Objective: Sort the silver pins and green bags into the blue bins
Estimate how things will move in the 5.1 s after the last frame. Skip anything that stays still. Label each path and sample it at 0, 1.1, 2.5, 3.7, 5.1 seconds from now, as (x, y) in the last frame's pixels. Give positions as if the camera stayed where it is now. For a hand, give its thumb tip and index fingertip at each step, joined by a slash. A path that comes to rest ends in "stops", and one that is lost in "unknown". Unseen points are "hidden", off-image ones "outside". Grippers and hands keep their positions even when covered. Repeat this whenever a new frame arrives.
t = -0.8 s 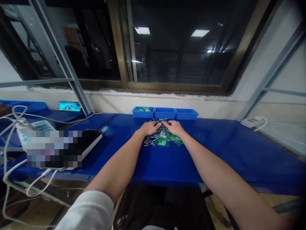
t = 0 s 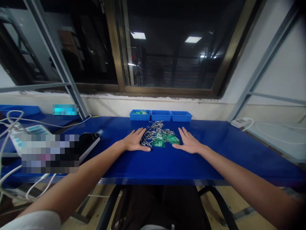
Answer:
bunch of green bags: (166, 139) (162, 135) (163, 131) (159, 132) (159, 133)
left hand: (147, 148)/(146, 128) (151, 126)/(153, 121) (162, 122)/(161, 120) (150, 120)/(152, 121) (154, 125)/(155, 124)
right hand: (175, 145)/(179, 128) (165, 126)/(162, 124) (168, 128)/(168, 126) (164, 122)/(165, 121) (165, 135)/(165, 129)

